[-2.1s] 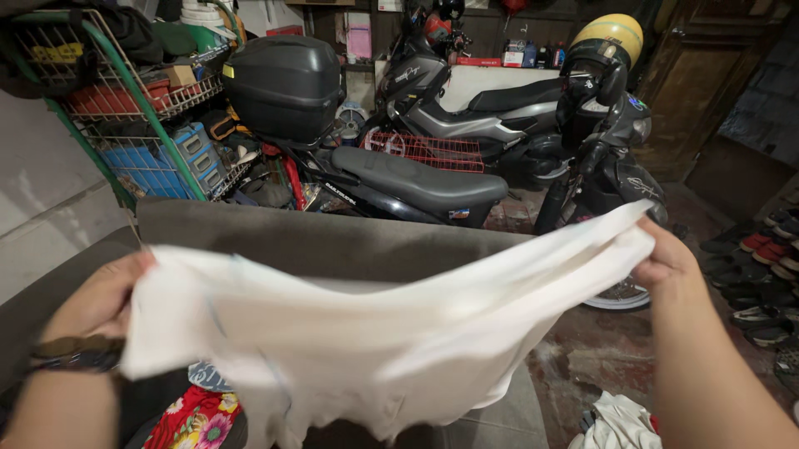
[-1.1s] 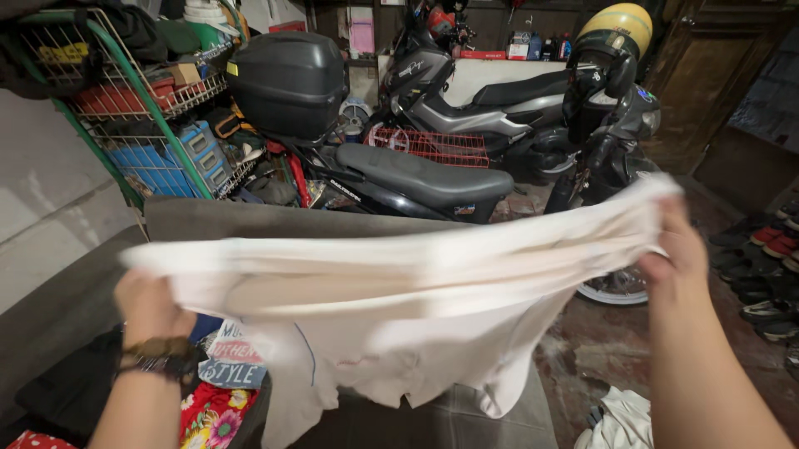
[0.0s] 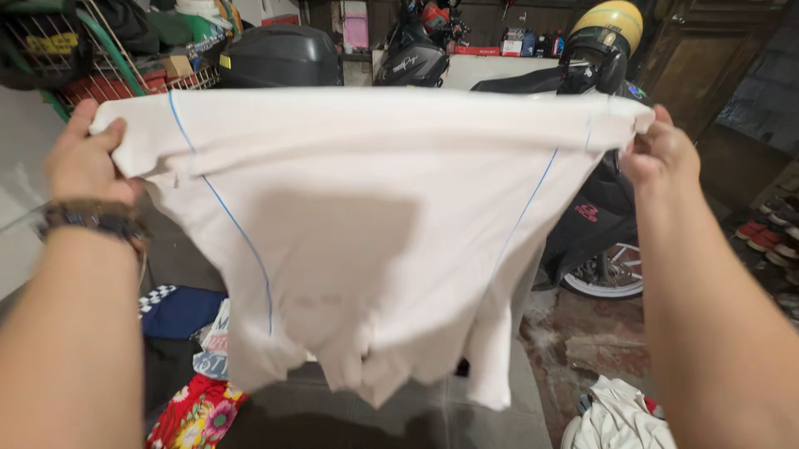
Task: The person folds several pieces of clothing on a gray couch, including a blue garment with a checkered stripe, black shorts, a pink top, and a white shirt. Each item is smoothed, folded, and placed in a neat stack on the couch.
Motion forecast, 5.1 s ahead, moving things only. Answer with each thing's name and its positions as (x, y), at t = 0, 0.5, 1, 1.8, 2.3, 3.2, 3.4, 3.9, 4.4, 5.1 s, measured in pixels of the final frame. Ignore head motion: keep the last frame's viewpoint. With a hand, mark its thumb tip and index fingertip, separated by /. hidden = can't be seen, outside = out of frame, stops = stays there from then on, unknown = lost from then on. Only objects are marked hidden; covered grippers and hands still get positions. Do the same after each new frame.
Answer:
white shirt with blue piping: (375, 224) (360, 213) (359, 271) (396, 243) (465, 211) (428, 266) (404, 220) (390, 185) (409, 227) (357, 292)
left hand: (105, 115)/(92, 95) (74, 93)/(67, 73) (338, 120)/(352, 126) (320, 194)/(316, 194) (353, 221)/(334, 205) (241, 232)/(236, 208) (165, 135)/(128, 114) (253, 139)/(239, 105) (271, 148)/(259, 145) (172, 306)/(193, 295)
right hand: (647, 121)/(660, 107) (632, 82)/(626, 72) (379, 160)/(372, 153) (415, 58)/(417, 46) outside (639, 133)/(642, 138) (647, 111)/(647, 118) (684, 63)/(684, 44) (637, 143)/(634, 132) (557, 260)/(548, 253)

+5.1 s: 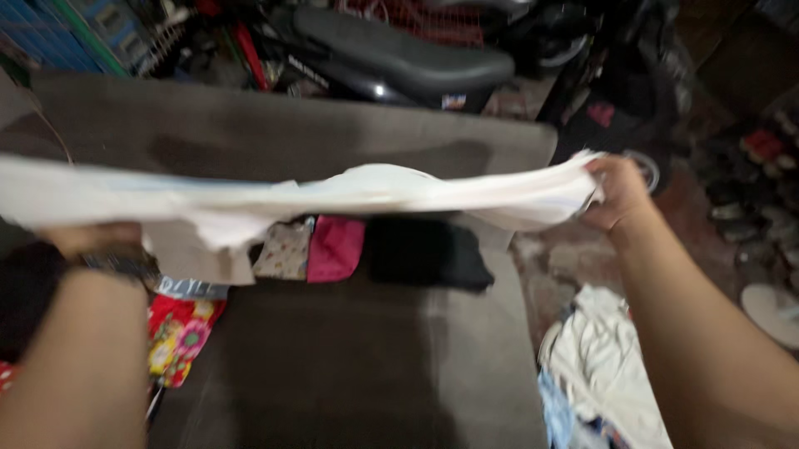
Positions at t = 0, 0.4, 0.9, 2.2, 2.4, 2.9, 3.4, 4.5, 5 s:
white shirt with blue piping: (350, 197) (357, 320) (371, 333) (364, 312) (350, 312) (350, 302) (347, 304) (359, 331) (356, 335)
left hand: (120, 209)/(146, 197) (90, 386)/(105, 370) outside/(193, 430) (241, 380)/(237, 382) (242, 385)/(230, 381) (206, 358)/(202, 363) (136, 361)/(134, 372) (239, 404)/(208, 405) (293, 358)/(275, 337)
right hand: (589, 165)/(578, 156) (573, 338)/(567, 336) (544, 387)/(542, 381) (455, 326)/(467, 317) (461, 332)/(477, 327) (469, 301)/(479, 311) (526, 291)/(538, 291) (501, 343)/(529, 333) (401, 326)/(419, 302)

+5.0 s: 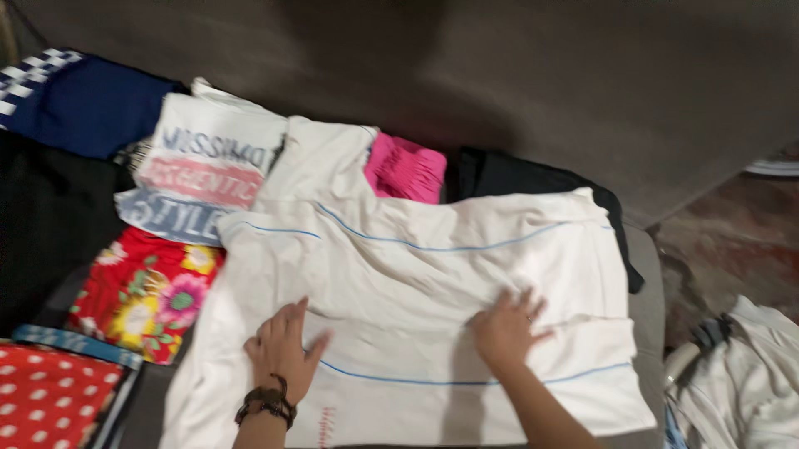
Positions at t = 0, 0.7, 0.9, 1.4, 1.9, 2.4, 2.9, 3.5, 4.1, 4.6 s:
white shirt with blue piping: (412, 318) (409, 296) (404, 298) (409, 297) (411, 309) (423, 321) (422, 291) (427, 294) (404, 313) (426, 354)
left hand: (327, 337)/(305, 302) (253, 234)/(264, 220) (256, 241)/(267, 221) (252, 209)/(241, 195) (225, 413)/(234, 399) (291, 356)/(258, 317) (291, 251)/(282, 228) (286, 194)/(259, 203) (194, 261)/(178, 275) (240, 344)/(217, 360)
right hand: (471, 315)/(500, 287) (315, 243)/(313, 237) (299, 255)/(304, 245) (333, 239)/(339, 227) (338, 381)/(322, 380) (326, 391)/(320, 325) (483, 235)/(476, 219) (551, 229)/(554, 208) (640, 280)/(637, 275) (394, 327)/(403, 327)

